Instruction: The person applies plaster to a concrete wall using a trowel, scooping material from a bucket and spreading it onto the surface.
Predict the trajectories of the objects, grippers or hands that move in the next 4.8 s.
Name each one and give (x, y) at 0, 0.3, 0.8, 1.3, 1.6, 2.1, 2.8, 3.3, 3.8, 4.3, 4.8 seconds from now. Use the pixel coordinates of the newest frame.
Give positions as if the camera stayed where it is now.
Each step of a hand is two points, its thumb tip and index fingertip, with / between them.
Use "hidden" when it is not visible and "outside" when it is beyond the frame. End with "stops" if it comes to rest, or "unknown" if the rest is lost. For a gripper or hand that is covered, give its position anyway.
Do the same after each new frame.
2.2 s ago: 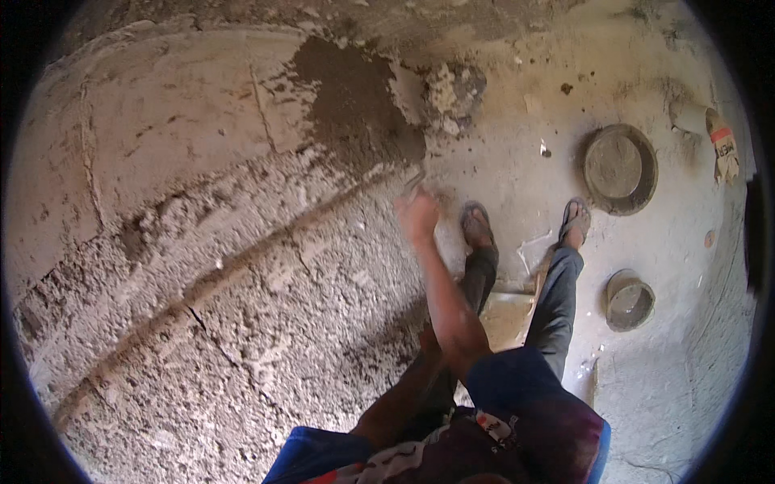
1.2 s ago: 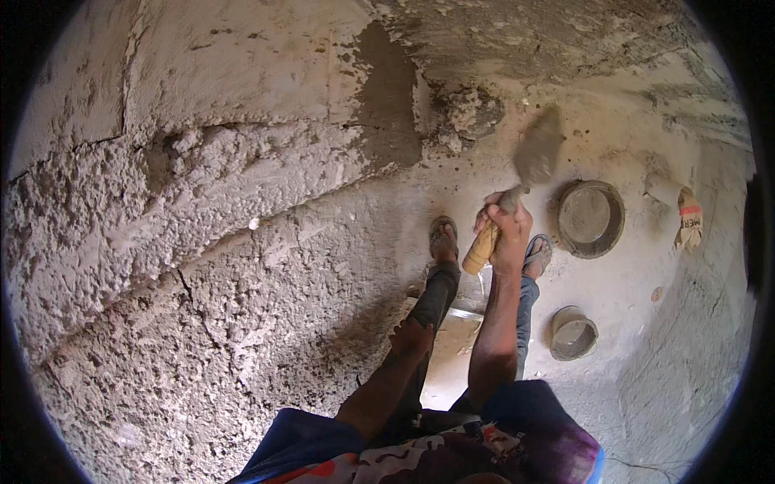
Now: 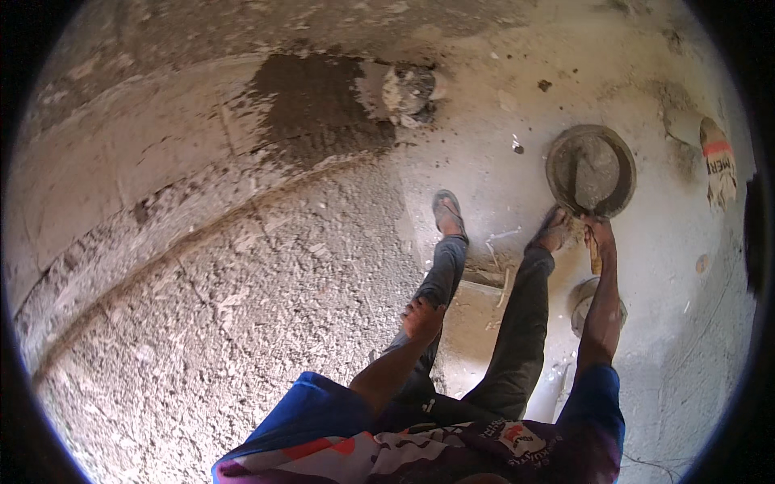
wooden-handled trowel: (589, 203) (559, 200) (390, 262) (590, 182) (594, 204) (327, 179) (608, 181) (592, 204) (358, 191) (482, 240) (582, 189)
left hand: (442, 308)/(420, 304) (433, 309)/(415, 301) (435, 323)/(416, 304) (454, 328)/(428, 306) (452, 338)/(427, 313) (417, 333)/(406, 317) (452, 350)/(418, 324) (460, 350)/(442, 331) (404, 366)/(402, 354) (429, 388)/(433, 387) (460, 405)/(466, 406)
right hand: (580, 213)/(582, 216) (525, 211)/(526, 207) (382, 271)/(395, 259) (584, 201)/(588, 200) (591, 222)/(592, 222) (309, 240)/(315, 239) (588, 198)/(594, 201) (586, 225)/(585, 233) (320, 234)/(327, 230) (480, 289)/(490, 272) (587, 205)/(592, 209)

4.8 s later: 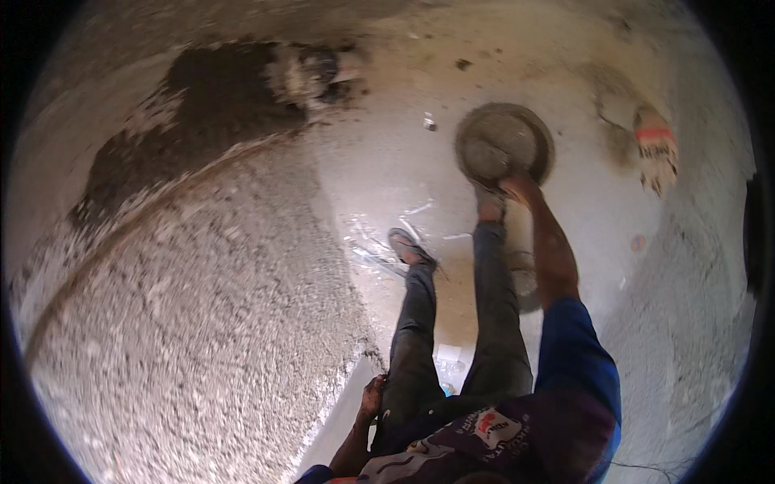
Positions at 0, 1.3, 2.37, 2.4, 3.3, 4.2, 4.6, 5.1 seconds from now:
wooden-handled trowel: (501, 169) (427, 205) (353, 191) (306, 194) (515, 164) (126, 241) (439, 218) (502, 177)
left hand: (379, 377)/(388, 378) (376, 398)/(387, 398) (331, 393)/(348, 388) (328, 391)/(344, 387) (367, 400)/(385, 405) (350, 400)/(371, 395) (367, 402)/(385, 402) (346, 398)/(357, 397)
right hand: (506, 185)/(511, 190) (413, 243)/(426, 231) (302, 215)/(313, 208) (263, 209)/(272, 207) (515, 174)/(519, 179) (153, 275)/(156, 272) (427, 246)/(437, 238) (512, 189)/(515, 191)

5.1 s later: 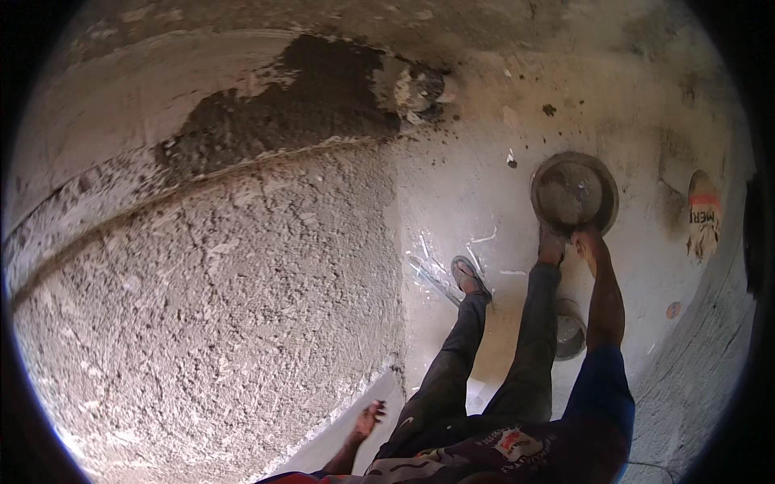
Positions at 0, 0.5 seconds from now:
wooden-handled trowel: (569, 221) (595, 248)
left hand: (373, 399)/(382, 401) (97, 353)/(80, 354)
right hand: (576, 235)/(579, 237) (569, 257)/(571, 259)

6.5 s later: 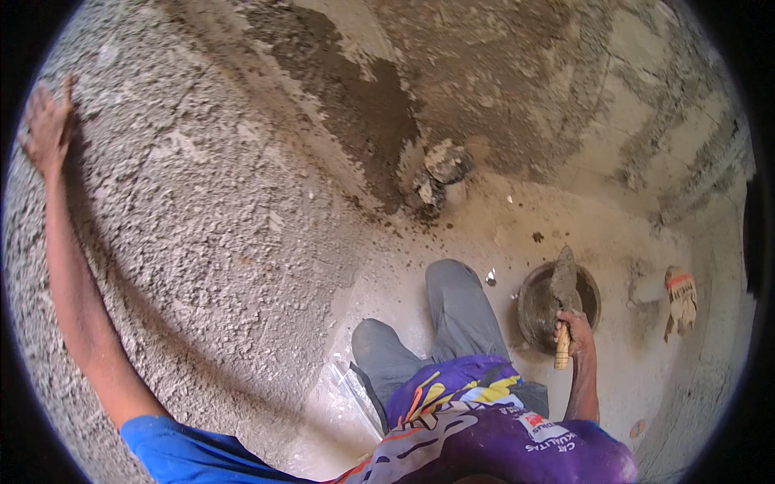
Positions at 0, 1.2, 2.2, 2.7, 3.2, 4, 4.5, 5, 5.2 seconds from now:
wooden-handled trowel: (564, 300) outside (674, 282) (661, 324) (655, 339) (593, 292) (552, 321) (122, 214) outside
large plaster bucket: (558, 307) (558, 307) (558, 307) (563, 309) (562, 310) (561, 322) (450, 371) (264, 405) (255, 416)
right hand: (563, 311)/(563, 317) (142, 30)/(156, 22) (679, 313)/(681, 308) (667, 343)/(672, 337) (664, 356)/(666, 352) (609, 284)/(612, 286) (606, 331)/(601, 288) (119, 181)/(119, 194) outside

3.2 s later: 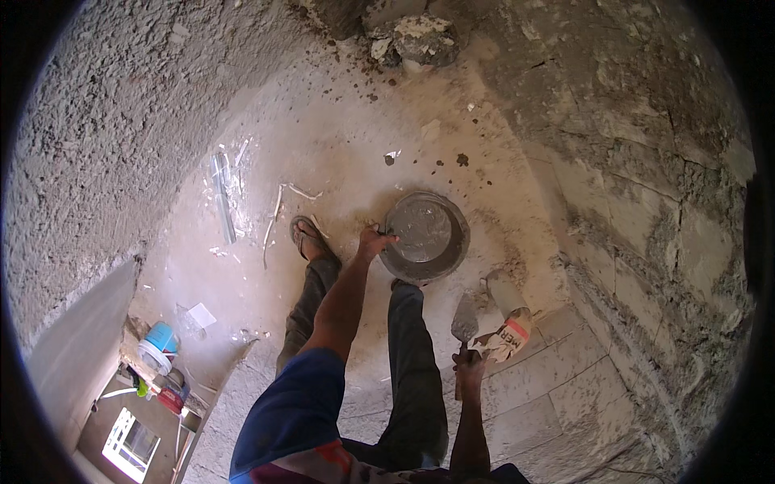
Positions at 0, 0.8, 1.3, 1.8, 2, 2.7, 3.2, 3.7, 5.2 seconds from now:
wooden-handled trowel: (464, 336) (426, 287) (296, 365) hidden hidden (136, 288) outside (153, 222) (142, 229)
large plaster bucket: (423, 237) (380, 285) (216, 339) (113, 293) (110, 289) (96, 269) (107, 238) (111, 234) (119, 214)
left hand: (397, 237)/(390, 229) (343, 315)/(342, 305) (214, 375)/(210, 355) (129, 336)/(126, 319) (125, 328)/(121, 313) (110, 311)/(106, 292) (118, 297)/(117, 274) (119, 288)/(117, 271) (122, 271)/(124, 250)
right hand: (457, 357)/(462, 355) (442, 297)/(446, 297) (322, 405)/(349, 379) unknown

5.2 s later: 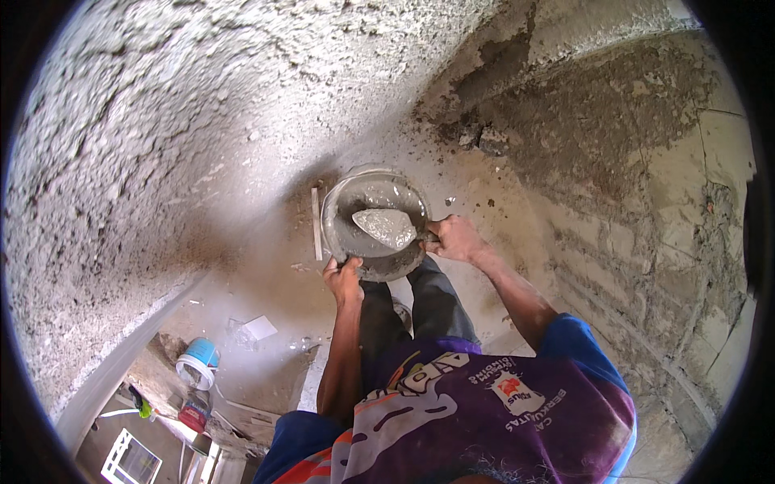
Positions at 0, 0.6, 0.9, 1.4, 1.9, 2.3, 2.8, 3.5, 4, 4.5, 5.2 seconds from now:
wooden-handled trowel: (409, 234) (460, 186) (399, 222) (436, 161) (418, 214) (415, 219) (458, 138) (420, 246) (654, 109) (423, 244) (706, 102)
large plaster bucket: (375, 224) (366, 223) (373, 214) (363, 218) (370, 222) (375, 213) (355, 224) (373, 232) (374, 235) (387, 236) (373, 244)
left hand: (358, 261)/(349, 248) (349, 257)/(345, 248) (356, 248)/(350, 235) (349, 253)/(342, 240) (353, 255)/(348, 245) (358, 249)/(350, 237) (344, 258)/(339, 250) (353, 271)/(343, 257) (352, 273)/(344, 258) (358, 272)/(349, 261) (347, 285)/(340, 266)
right hand: (425, 245)/(433, 235) (465, 202)/(473, 196) (411, 232)/(417, 228) (446, 163)/(446, 168) (421, 220)/(426, 218) (425, 233)/(435, 227) (463, 155)/(470, 149) (433, 265)/(446, 255) (667, 130)/(655, 130) (433, 261)/(435, 254) (720, 127)/(711, 122)

